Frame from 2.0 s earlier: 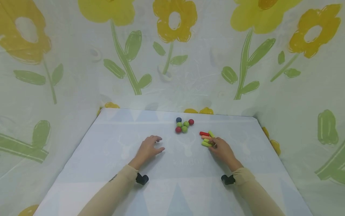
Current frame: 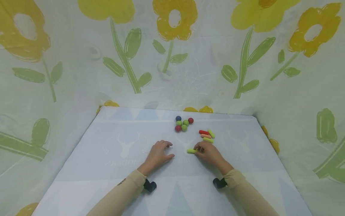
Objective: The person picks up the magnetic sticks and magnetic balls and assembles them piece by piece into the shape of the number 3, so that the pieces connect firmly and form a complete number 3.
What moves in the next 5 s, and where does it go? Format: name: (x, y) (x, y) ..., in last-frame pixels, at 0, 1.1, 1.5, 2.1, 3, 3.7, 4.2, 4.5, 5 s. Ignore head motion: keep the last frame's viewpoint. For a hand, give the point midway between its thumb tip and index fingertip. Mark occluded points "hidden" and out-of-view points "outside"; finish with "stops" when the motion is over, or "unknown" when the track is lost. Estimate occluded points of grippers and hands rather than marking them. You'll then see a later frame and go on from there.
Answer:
yellow-green magnetic stick: (192, 151) (181, 155) stops
green magnetic ball: (184, 128) (184, 128) (184, 128) (184, 128) (184, 128) (184, 128) (184, 128) (185, 131) (186, 137)
left hand: (172, 151) (176, 155) stops
right hand: (194, 153) (183, 156) (181, 156) (181, 156) (186, 136) (184, 129) (183, 129) (184, 132) (185, 139)

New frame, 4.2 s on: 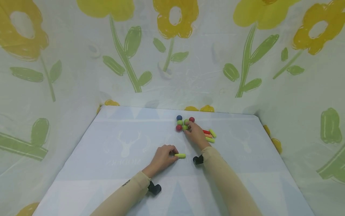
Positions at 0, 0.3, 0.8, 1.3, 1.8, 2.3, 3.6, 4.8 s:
green magnetic ball: (185, 127) (186, 130) (187, 137) (189, 146) (189, 151) (190, 153) stops
left hand: (177, 157) (177, 157) (177, 157) (177, 157) (177, 156) (177, 155) (174, 149) (173, 134)
right hand: (184, 129) (185, 131) (186, 138) (187, 147) (188, 153) stops

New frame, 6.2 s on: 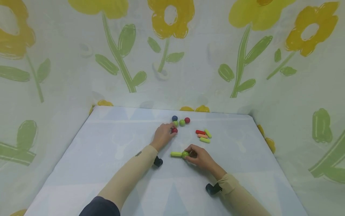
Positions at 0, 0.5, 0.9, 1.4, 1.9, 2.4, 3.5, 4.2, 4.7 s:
red magnetic ball: (174, 130) (173, 133) (171, 137) (169, 141) (167, 149) (167, 152) (167, 151) hidden hidden
left hand: (175, 131) (174, 134) (172, 138) (170, 143) (167, 151) (168, 153) (173, 150) (183, 152) (184, 152)

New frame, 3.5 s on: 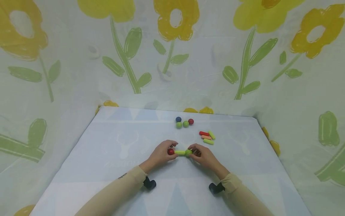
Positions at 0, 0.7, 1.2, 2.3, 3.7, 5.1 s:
yellow-green magnetic stick: (208, 142) (208, 142) (208, 142) (207, 141) (196, 146) (189, 144)
left hand: (177, 150) (187, 153) stops
right hand: (188, 154) (189, 154) (189, 154) (207, 142) (194, 146) (188, 144)

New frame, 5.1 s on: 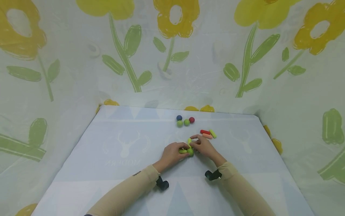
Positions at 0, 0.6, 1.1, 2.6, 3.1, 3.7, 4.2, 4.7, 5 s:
green magnetic ball: (187, 122) (187, 122) (187, 122) (188, 125) (189, 128) (189, 134) (189, 136) stops
right hand: (189, 142) (193, 137) (190, 129) (186, 125) (188, 129) (189, 133) (189, 136) stops

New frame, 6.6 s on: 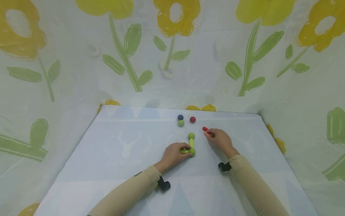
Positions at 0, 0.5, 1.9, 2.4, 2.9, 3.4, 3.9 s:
peach magnetic stick: (207, 134) (205, 135) (196, 128) (192, 129) stops
right hand: (206, 134) (201, 135) (195, 127) (191, 128) stops

